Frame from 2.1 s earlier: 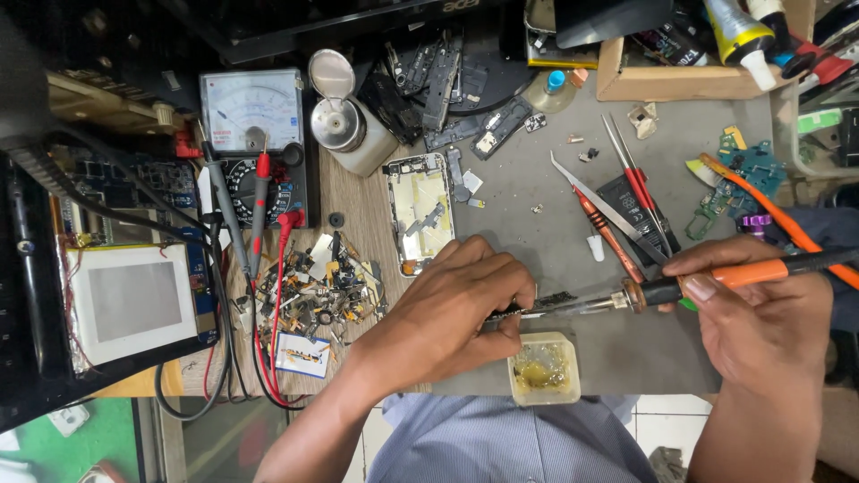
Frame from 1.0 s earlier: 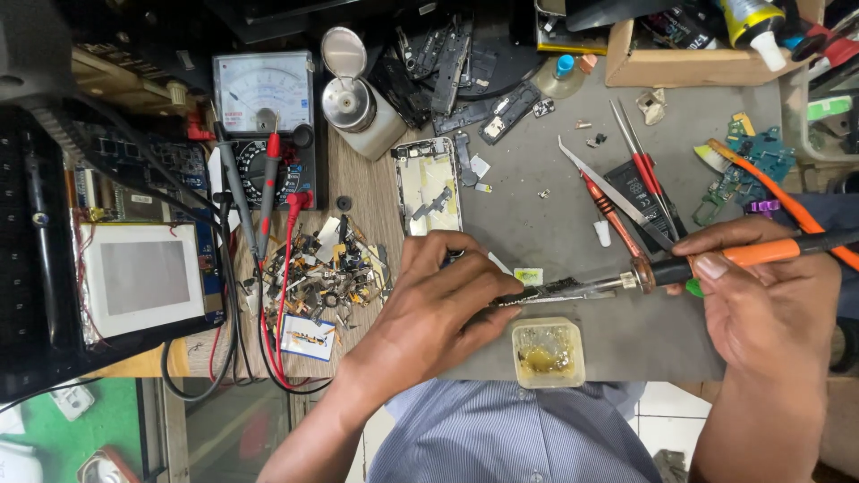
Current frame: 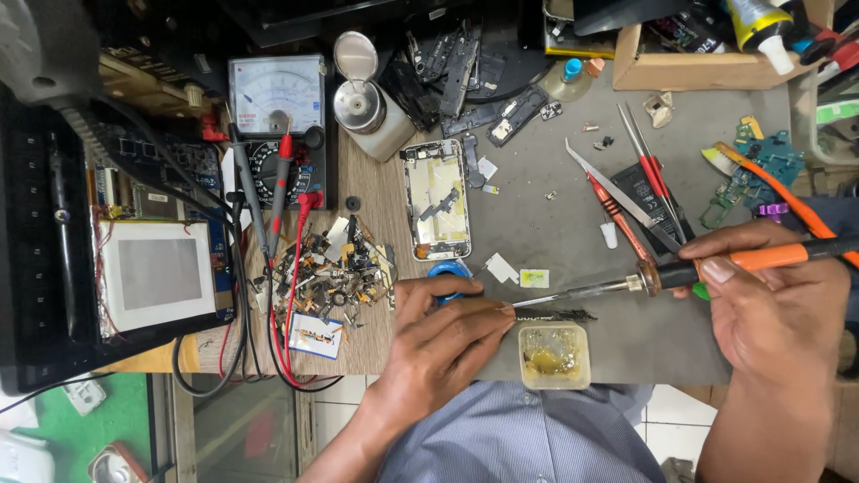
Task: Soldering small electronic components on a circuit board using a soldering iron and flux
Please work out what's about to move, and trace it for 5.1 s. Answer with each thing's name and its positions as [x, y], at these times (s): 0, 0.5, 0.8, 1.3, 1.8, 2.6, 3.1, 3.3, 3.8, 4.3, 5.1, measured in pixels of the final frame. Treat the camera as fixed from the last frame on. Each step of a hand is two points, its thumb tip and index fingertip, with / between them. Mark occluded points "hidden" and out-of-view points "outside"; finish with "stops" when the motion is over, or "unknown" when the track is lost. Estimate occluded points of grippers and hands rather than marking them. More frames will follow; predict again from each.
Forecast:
orange and black soldering iron: [715, 267] [714, 266] [715, 267] [713, 265] [719, 261] [643, 283] [636, 284] stops
left hand: [504, 325]/[505, 316] [513, 321]/[512, 311] [513, 323]/[513, 310] [468, 306]/[464, 267] [482, 277]/[479, 270] [481, 274]/[471, 273] [485, 275]/[477, 272] [484, 275]/[479, 272] [484, 273]/[477, 276] stops
right hand: [707, 261]/[700, 247] [705, 260]/[697, 250] [704, 258]/[696, 250] [712, 261]/[703, 255] [711, 254]/[703, 246] [628, 290]/[635, 272] [620, 295]/[624, 268] [622, 297]/[625, 272] [618, 292]/[623, 275] stops

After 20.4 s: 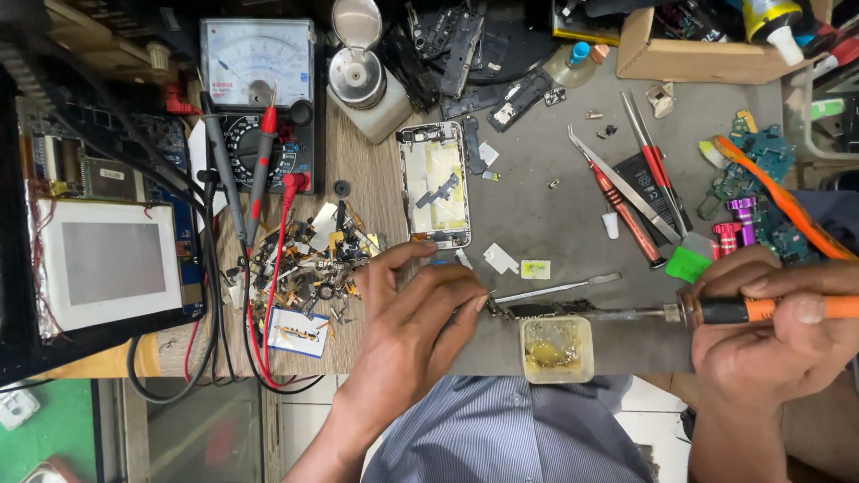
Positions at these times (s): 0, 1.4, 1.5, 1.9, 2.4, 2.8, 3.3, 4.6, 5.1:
orange and black soldering iron: [752, 310] [720, 293] [720, 295] [712, 290] [705, 292] stops
narrow black circuit board: [544, 309] [556, 306] [556, 305] [562, 305] stops
left hand: [480, 302]/[482, 291] [546, 308]/[557, 292] [546, 306]/[547, 298] [545, 302]/[530, 318] [542, 303]/[526, 319] [535, 307]/[528, 322] [522, 320]/[528, 323] stops
right hand: [804, 300]/[771, 292] [749, 281]/[725, 278] [749, 280]/[722, 277] [739, 272]/[714, 275] [731, 273]/[705, 271] stops

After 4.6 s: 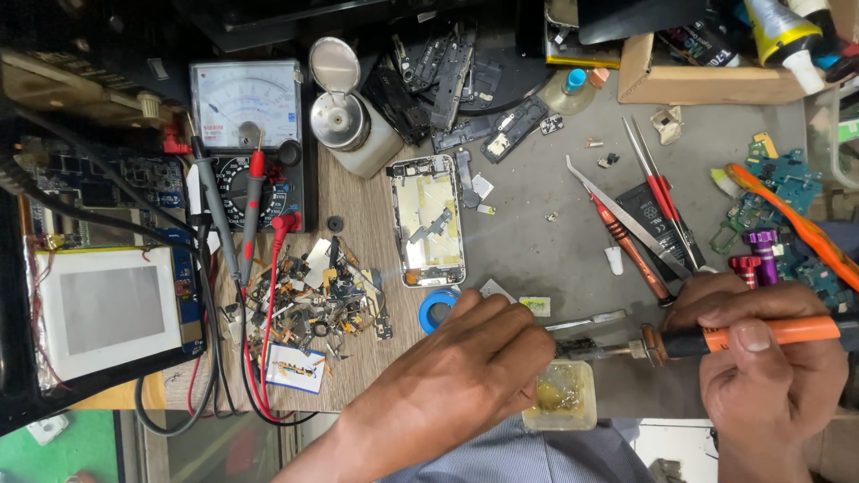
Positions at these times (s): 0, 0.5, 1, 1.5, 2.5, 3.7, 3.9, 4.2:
narrow black circuit board: [566, 349] [568, 348] [569, 348] [570, 348] [569, 347] [540, 350] [541, 350] [549, 348]
left hand: [517, 370]/[521, 370] [516, 372]/[522, 373] [517, 371]/[523, 370] [520, 367]/[524, 371] [521, 373]/[522, 367] [489, 355]/[516, 334] [503, 353]/[504, 356] [516, 370]/[521, 359]
right hand: [746, 319]/[715, 313] [746, 320]/[717, 314] [745, 322]/[718, 316] [745, 320]/[717, 316] [744, 318]/[718, 314] [751, 319]/[725, 322] [754, 326]/[729, 328] [744, 325]/[723, 321]

